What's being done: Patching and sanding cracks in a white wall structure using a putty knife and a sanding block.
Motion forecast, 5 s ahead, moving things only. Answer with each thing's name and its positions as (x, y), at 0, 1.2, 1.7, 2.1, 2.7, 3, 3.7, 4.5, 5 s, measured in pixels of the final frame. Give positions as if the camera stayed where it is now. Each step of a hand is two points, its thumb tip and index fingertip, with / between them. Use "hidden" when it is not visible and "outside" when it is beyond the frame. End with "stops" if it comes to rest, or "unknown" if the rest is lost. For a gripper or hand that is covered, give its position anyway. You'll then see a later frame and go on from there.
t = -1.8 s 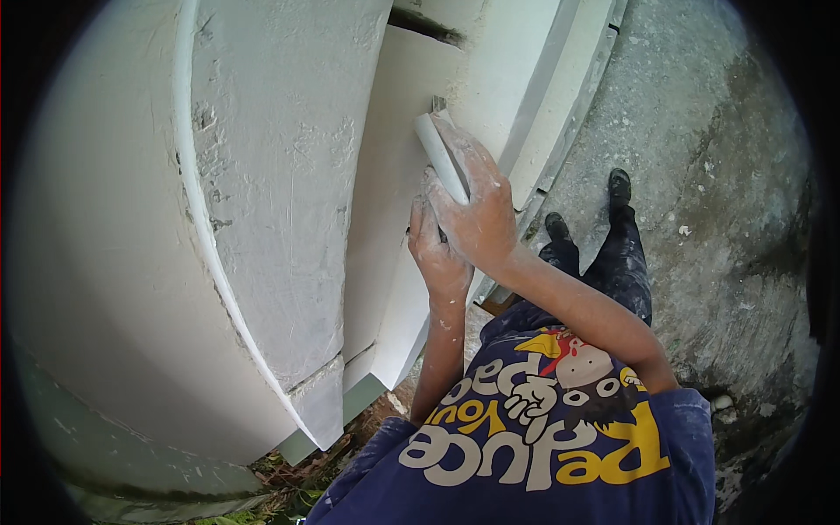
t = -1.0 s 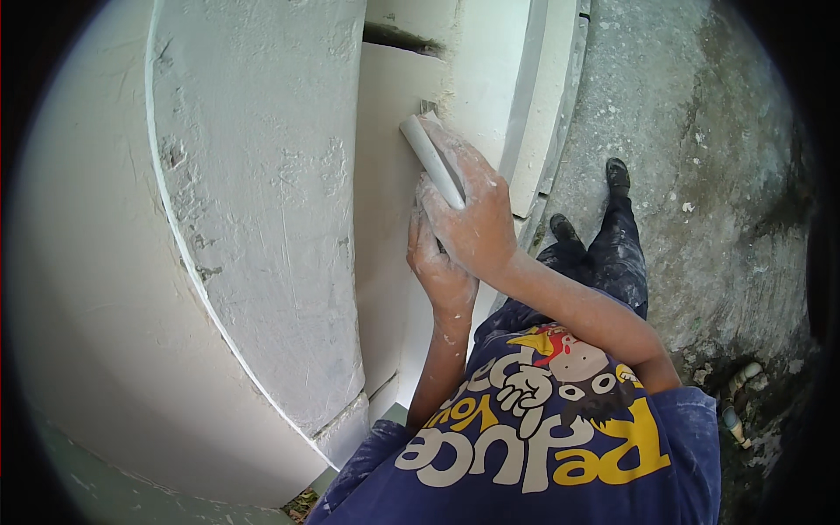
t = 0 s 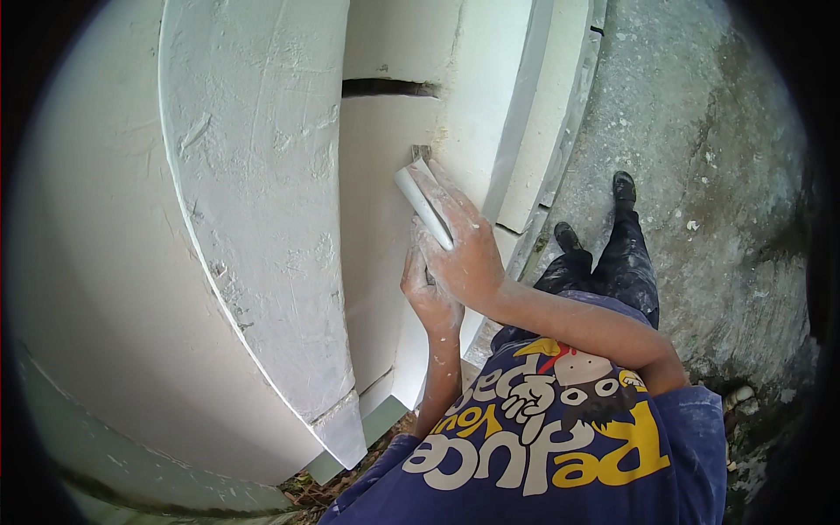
metal putty knife: (425, 214) (431, 176) (434, 186) (435, 169) (427, 198) (391, 235) (388, 212) (387, 211) (408, 270)
folded white sandpaper: (425, 203) (429, 159) (432, 170) (432, 147) (429, 178) (396, 251) (389, 211) (383, 220) (420, 190)
left hand: (455, 244)/(429, 221) (460, 216)/(439, 194) (470, 223)/(448, 204) (478, 211)/(454, 191) (475, 236)/(452, 220) (438, 264)/(424, 254) (429, 252)/(410, 239) (436, 258)/(418, 250) (419, 295)/(402, 277)
right hand: (425, 222)/(419, 161) (431, 197)/(420, 129) (436, 200)/(421, 130) (437, 185)/(420, 116) (433, 214)/(412, 145) (408, 275)/(369, 221) (392, 240)/(363, 185) (395, 250)/(358, 196) (409, 227)/(393, 175)

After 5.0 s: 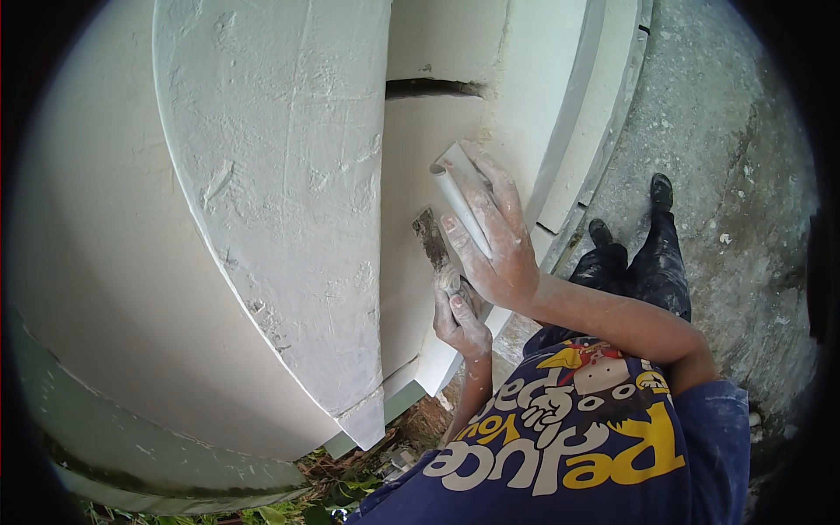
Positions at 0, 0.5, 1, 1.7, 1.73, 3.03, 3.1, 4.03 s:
metal putty knife: (442, 266) (442, 303) (438, 313) (453, 296) (458, 296) (458, 296) (465, 293) (459, 296)
folded white sandpaper: (461, 194) (418, 137) (378, 253) (370, 183) (379, 148) (368, 186) (407, 113) (401, 206)
left hand: (451, 293)/(436, 273) (443, 324)/(432, 308) (446, 321)/(429, 303) (453, 315)/(441, 297) (455, 315)/(443, 296) stops
right hand: (447, 231)/(434, 178) (388, 176)/(370, 119) (382, 210)/(368, 172) (375, 202)/(338, 175) (379, 189)/(344, 157) (374, 212)/(377, 167) (383, 179)/(402, 121) (408, 212)/(424, 155)

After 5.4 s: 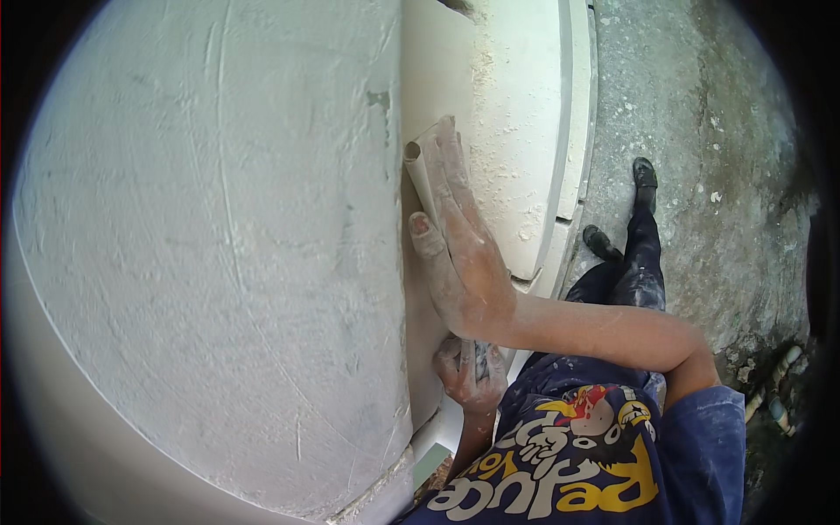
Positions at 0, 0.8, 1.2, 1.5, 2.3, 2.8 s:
metal putty knife: (480, 352) (478, 337) (482, 326) (484, 317) (488, 312) (482, 364)
folded white sandpaper: (427, 175) (402, 130) (449, 39) (457, 25) (446, 60) (447, 207)
left hand: (490, 346)/(467, 325) (483, 354)/(461, 335) (485, 351)/(465, 330) (487, 344)/(467, 323) (491, 346)/(472, 326) (473, 382)/(462, 369)
right hand: (420, 173)/(439, 101) (412, 157)/(410, 69) (432, 91)/(429, 50) (440, 58)/(438, 45) (421, 156)/(422, 77) (435, 240)/(443, 178)

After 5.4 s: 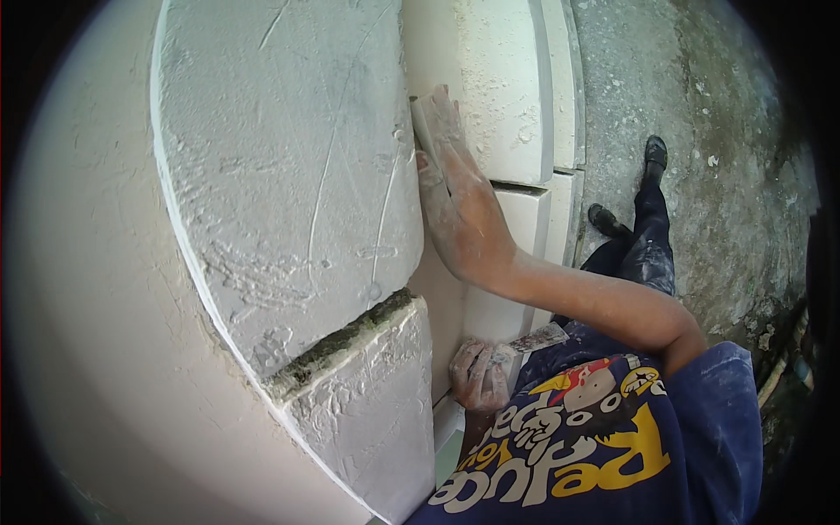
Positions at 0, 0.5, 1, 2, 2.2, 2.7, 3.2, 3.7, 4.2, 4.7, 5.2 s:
metal putty knife: hidden hidden (515, 349) (500, 340) (500, 337) (484, 343) (491, 338) (488, 341) (492, 337) (485, 349) (490, 339)
folded white sandpaper: (428, 134) (438, 75) (440, 167) (423, 160) (429, 49) (415, 196) (424, 81) (414, 176) (429, 60) (398, 201) (415, 79)
right hand: (422, 168)/(432, 104) (426, 100)/(433, 48) (428, 172)/(437, 114) (419, 184)/(417, 126) (419, 96)/(419, 48) (411, 223)/(414, 157) (422, 114)/(427, 59) (411, 209)/(414, 137) (405, 108)/(419, 60) (408, 217)/(415, 132) (405, 111)/(403, 52)

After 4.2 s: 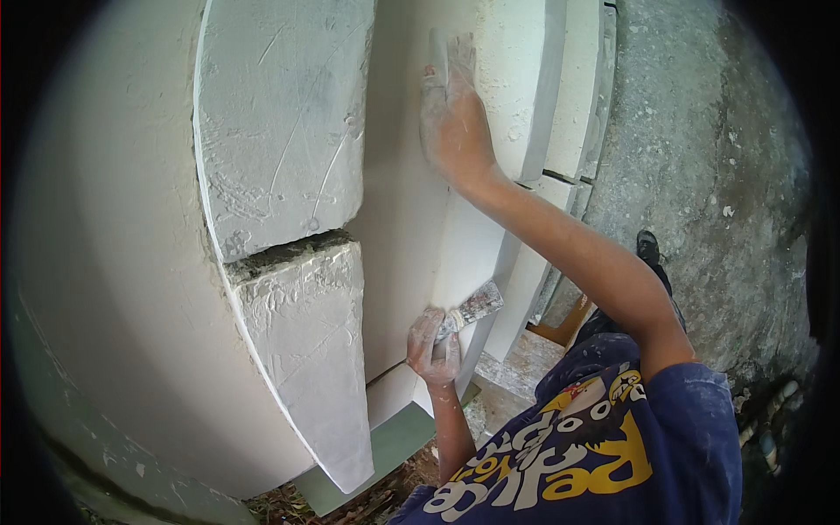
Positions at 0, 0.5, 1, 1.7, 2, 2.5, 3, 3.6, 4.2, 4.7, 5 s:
metal putty knife: (461, 316) (452, 327) (459, 319) (466, 311) (466, 311) (463, 314) (465, 310) (458, 305) (518, 267) (617, 102) (571, 25)
folded white sandpaper: (444, 58) (389, 174) (426, 73) (451, 41) (452, 48) (415, 124) (447, 23) (544, 88) (657, 156) (629, 24) (608, 34)
left hand: (451, 329)/(440, 313) (451, 332)/(440, 316) (451, 330)/(439, 314) (455, 330)/(442, 313) (453, 329)/(442, 313) (452, 330)/(439, 314) (453, 327)/(441, 311) (451, 321)/(439, 308) (525, 290)/(504, 274) (605, 88)/(596, 61) (592, 7)/(569, 6)
right hand: (413, 96)/(437, 56) (396, 189)/(413, 119) (412, 99)/(421, 48) (418, 83)/(448, 37) (421, 77)/(422, 38) (401, 137)/(415, 100) (418, 50)/(439, 24) (546, 63)/(531, 89) (663, 145)/(651, 155) outside/(608, 10) (613, 6)/(598, 9)

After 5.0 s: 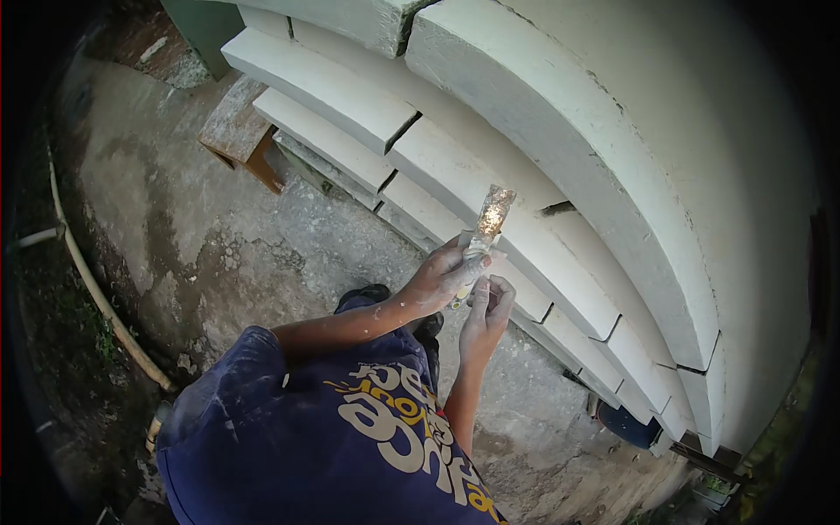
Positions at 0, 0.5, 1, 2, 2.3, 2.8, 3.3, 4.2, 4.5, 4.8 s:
metal putty knife: (480, 243) (546, 289) (576, 262) (575, 303) (574, 316) (563, 311) (583, 300) (616, 310) stops
folded white sandpaper: (470, 269) (518, 279) (415, 160) (391, 68) (347, 34) (420, 88) (465, 105) (501, 129) (456, 105) (521, 124)
left hand: (485, 263)/(495, 254) (533, 298)/(526, 266) (432, 165)/(358, 164) (418, 68)/(384, 49) (358, 35)/(331, 21) (451, 87)/(409, 65) (489, 123)/(454, 102) (518, 128)/(467, 119) (483, 95)/(447, 84) (520, 118)/(483, 105)
right hand: (486, 286)/(489, 276) (526, 325)/(532, 289) (564, 281)/(560, 262) unknown

